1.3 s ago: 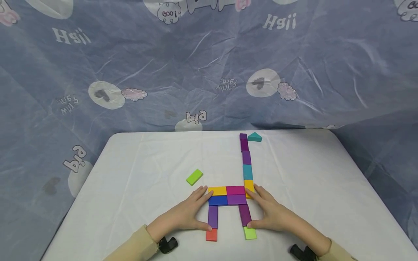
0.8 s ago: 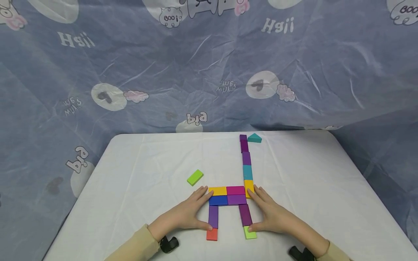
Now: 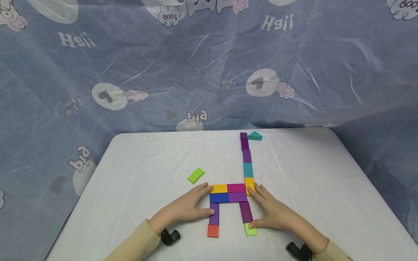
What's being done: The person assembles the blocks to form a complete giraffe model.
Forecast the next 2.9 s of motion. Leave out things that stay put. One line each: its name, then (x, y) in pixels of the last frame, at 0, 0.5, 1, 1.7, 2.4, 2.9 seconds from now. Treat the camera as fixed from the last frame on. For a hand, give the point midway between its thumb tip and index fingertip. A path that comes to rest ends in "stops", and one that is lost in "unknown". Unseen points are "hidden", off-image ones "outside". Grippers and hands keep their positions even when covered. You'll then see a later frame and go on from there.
lime green rectangular block: (196, 175) (196, 174) (195, 177) (200, 193) stops
left hand: (217, 198) (201, 173) (200, 179) (206, 195) (207, 195) (210, 194)

